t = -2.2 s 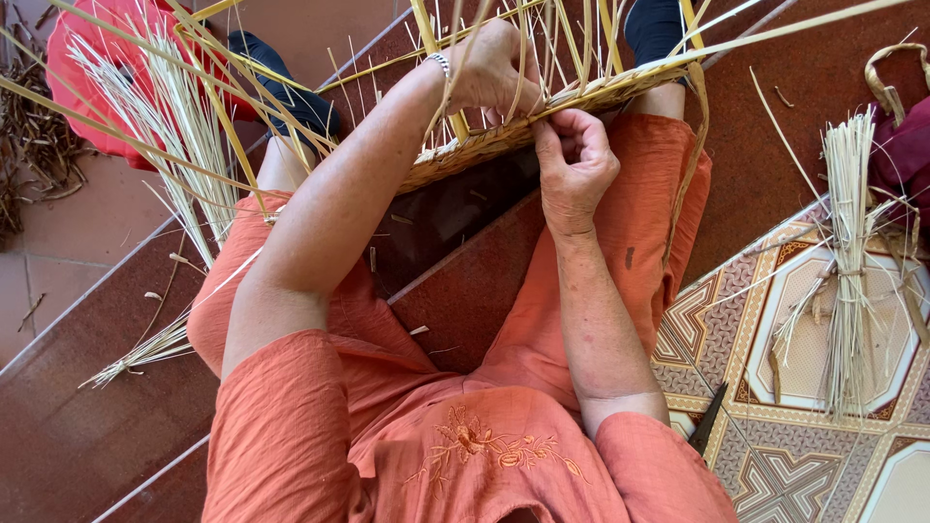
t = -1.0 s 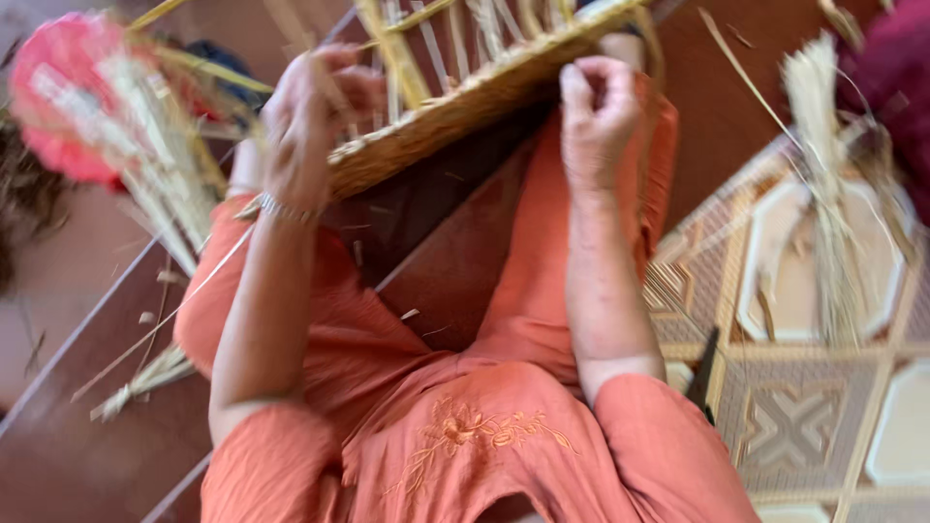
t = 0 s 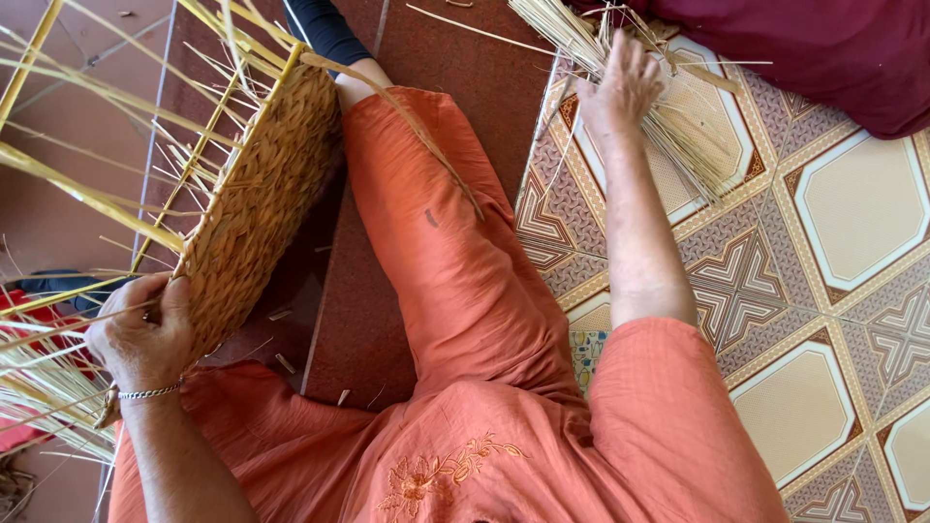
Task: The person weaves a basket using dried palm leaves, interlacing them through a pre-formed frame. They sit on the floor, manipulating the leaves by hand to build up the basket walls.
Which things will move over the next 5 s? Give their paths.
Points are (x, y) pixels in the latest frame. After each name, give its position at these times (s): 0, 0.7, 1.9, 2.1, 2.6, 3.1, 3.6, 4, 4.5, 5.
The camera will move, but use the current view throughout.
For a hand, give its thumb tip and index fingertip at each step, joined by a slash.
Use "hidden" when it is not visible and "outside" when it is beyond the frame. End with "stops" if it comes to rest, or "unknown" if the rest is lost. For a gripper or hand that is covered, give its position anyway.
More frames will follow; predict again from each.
partly woven basket: (254, 196) (250, 196) (246, 225) (203, 277) (203, 277) (203, 277) (242, 228) (239, 216) (250, 198) (237, 225)
tied bundle of thin straw sticks: (625, 90) (533, 166) stops
short dried leaf strip: (697, 73) (697, 73) (579, 100) (499, 150) (403, 242) (403, 248) (454, 163) stops
left hand: (178, 286)/(168, 291) (160, 305)/(153, 306) (171, 313)/(96, 322) (310, 292)/(302, 276) (328, 191)/(337, 170) (288, 198)/(303, 188) (233, 215)/(232, 214) (212, 247)/(197, 236) (212, 277)/(196, 262) (188, 313)/(177, 304)
right hand: (581, 70)/(621, 10) (576, 94)/(571, 112) (594, 149)/(589, 153) (529, 198)/(524, 203) (467, 291)/(468, 288) (501, 288)/(501, 284) (579, 205)/(585, 200) (599, 96)/(625, 34) (682, 47)/outside outside

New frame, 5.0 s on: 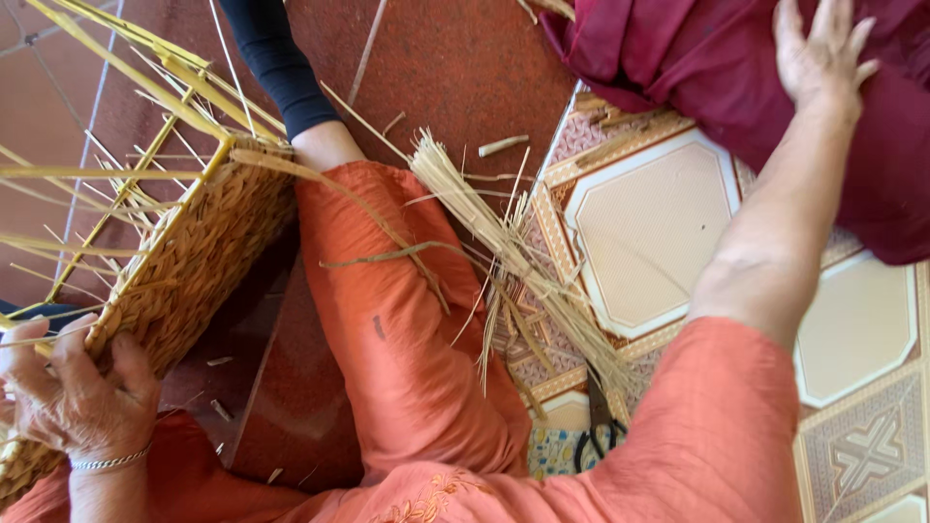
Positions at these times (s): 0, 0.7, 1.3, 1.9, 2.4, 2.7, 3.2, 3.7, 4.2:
partly woven basket: (174, 269) (153, 275) (165, 249) (171, 282) (160, 297) (150, 310) stops
maroon cloth: (785, 94) (815, 115) (714, 282) (636, 422) stops
bundle of dried brown leaves: (610, 113) (594, 138) (482, 219) hidden hidden hidden hidden hidden hidden
short dried leaf strip: (421, 247) (421, 247) (421, 247) hidden hidden hidden (430, 241) (467, 292) (447, 205)
left hand: (108, 361)/(94, 352) (85, 356)/(70, 348) (115, 313)/(93, 293) (132, 311)/(95, 273) (179, 315)/(150, 298) (368, 246)/(369, 225) (343, 216)/(370, 229) (425, 276)/(418, 238) (456, 223)/(453, 222)
right hand: (765, 36)/outside (762, 23)/(774, 49) (657, 177)/(675, 202) (581, 277)/(589, 288) (450, 266)/(458, 263) (441, 312)/(455, 318) (436, 249)/(436, 234) (439, 298)/(446, 291) (536, 272)/(535, 256)

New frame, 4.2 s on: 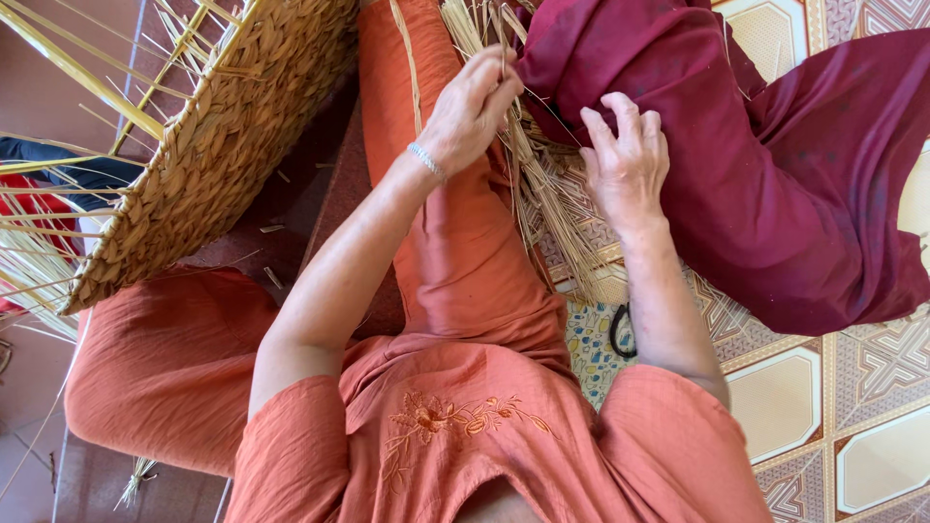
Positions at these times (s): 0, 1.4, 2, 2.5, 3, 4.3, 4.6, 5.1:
maroon cloth: (719, 167) (779, 126) (772, 165) (797, 173) (791, 169) (774, 159) stops
left hand: (511, 85)/(506, 86) (508, 74)/(502, 76) (511, 56)/(520, 60) (553, 115)/(558, 87) (529, 145)/(562, 120) (541, 137)/(583, 82) (547, 114)/(568, 73) (542, 81)/(545, 63)
right hand: (586, 144)/(588, 122) (928, 109)/(924, 107) (833, 112)/(856, 115) (682, 99)/(683, 112) (678, 47)/(678, 57) (619, 72)/(621, 72) (624, 69)/(628, 69) (619, 51)/(623, 51)

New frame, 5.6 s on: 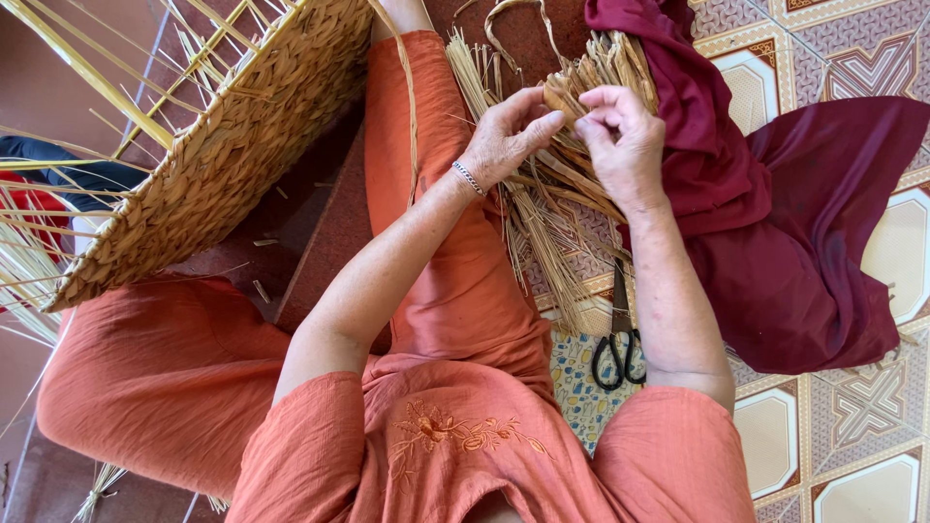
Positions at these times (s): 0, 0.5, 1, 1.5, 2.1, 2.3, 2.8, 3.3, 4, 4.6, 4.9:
long dried leaf strip: (567, 105) (582, 93) (566, 124) (435, 86) (420, 196) (427, 160) (409, 228) (349, 208) (489, 69) (410, 103) (414, 103)
left hand: (556, 114)/(559, 94) (510, 86)/(515, 65) (557, 123)/(558, 113) (280, 37)/(298, 33) (314, 222)/(263, 157) (432, 172)/(416, 138) (418, 192)/(422, 190) (319, 118)/(311, 107) (405, 166)/(408, 160) (414, 160)/(421, 153) (417, 170)/(419, 162)
right hand: (586, 116)/(589, 100) (580, 156)/(584, 143) (590, 143)/(589, 142) (585, 144)/(584, 139) (504, 120)/(517, 119) (433, 150)/(447, 142) (407, 90)/(391, 82) (364, 91)/(357, 76) (419, 148)/(417, 138) (426, 171)/(428, 162) (428, 167)/(431, 165)

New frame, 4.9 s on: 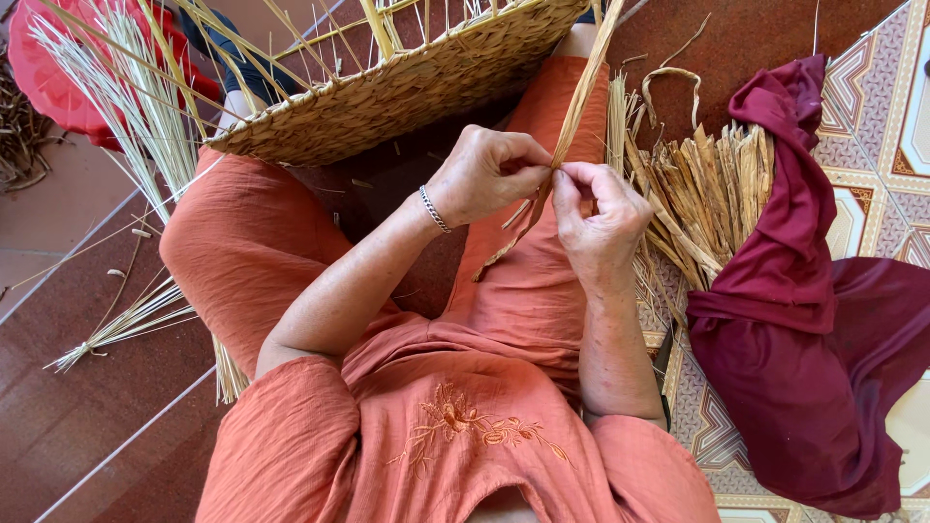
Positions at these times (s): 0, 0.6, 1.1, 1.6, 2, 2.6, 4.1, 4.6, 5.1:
partly woven basket: (400, 90) (400, 90) (400, 90) (400, 90) (400, 90) (400, 90) (400, 90) (423, 73) (418, 73)
long dried leaf strip: (574, 113) (589, 118) (550, 118) (459, 60) (504, 90) (466, 97) (483, 278) (496, 265) (492, 239)
split dried leaf strip: hidden hidden (610, 166) (786, 292) (778, 262) (743, 228) stops
left hand: (546, 171)/(548, 165) (540, 175)/(538, 172) (388, 99)/(394, 109) (354, 74)/(360, 82) (450, 124)/(461, 131) (385, 149)/(396, 156) (471, 100)/(471, 92) (453, 51)/(458, 46) (471, 56)/(464, 51)
right hand: (561, 170)/(565, 169) (567, 161)/(572, 169) (774, 180)/(757, 172) (902, 276)/(912, 277) (671, 199)/(680, 182) (844, 90)/(881, 68) (481, 118)/(479, 113) (507, 68)/(511, 72) (485, 40)/(489, 55)

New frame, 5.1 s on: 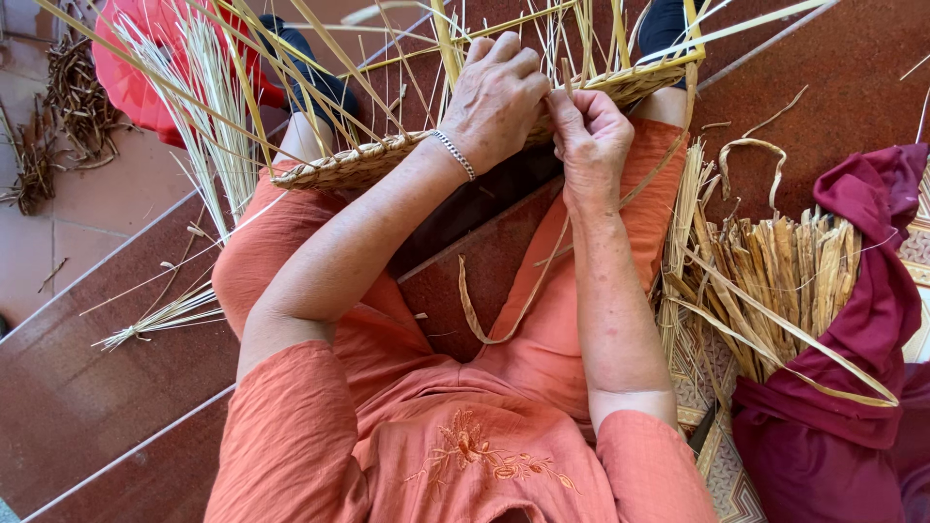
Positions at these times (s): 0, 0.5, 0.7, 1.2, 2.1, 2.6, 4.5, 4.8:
long dried leaf strip: (535, 291) (541, 293) (537, 292) (536, 289) (539, 285) (541, 276) (673, 178) (582, 308)
left hand: (540, 102)/(534, 98) (534, 80)/(520, 90) (540, 84)/(520, 93) (542, 90)/(533, 87) (526, 71)/(522, 77) (542, 108)/(544, 102) (525, 112)/(546, 76) (545, 97)/(540, 66)
right hand: (559, 92)/(560, 105) (551, 114)/(552, 118) (547, 97)/(550, 106) (547, 92)/(549, 106) (544, 108)/(549, 112) (562, 99)/(553, 115) (807, 283)/(726, 325) (626, 170)/(608, 195)

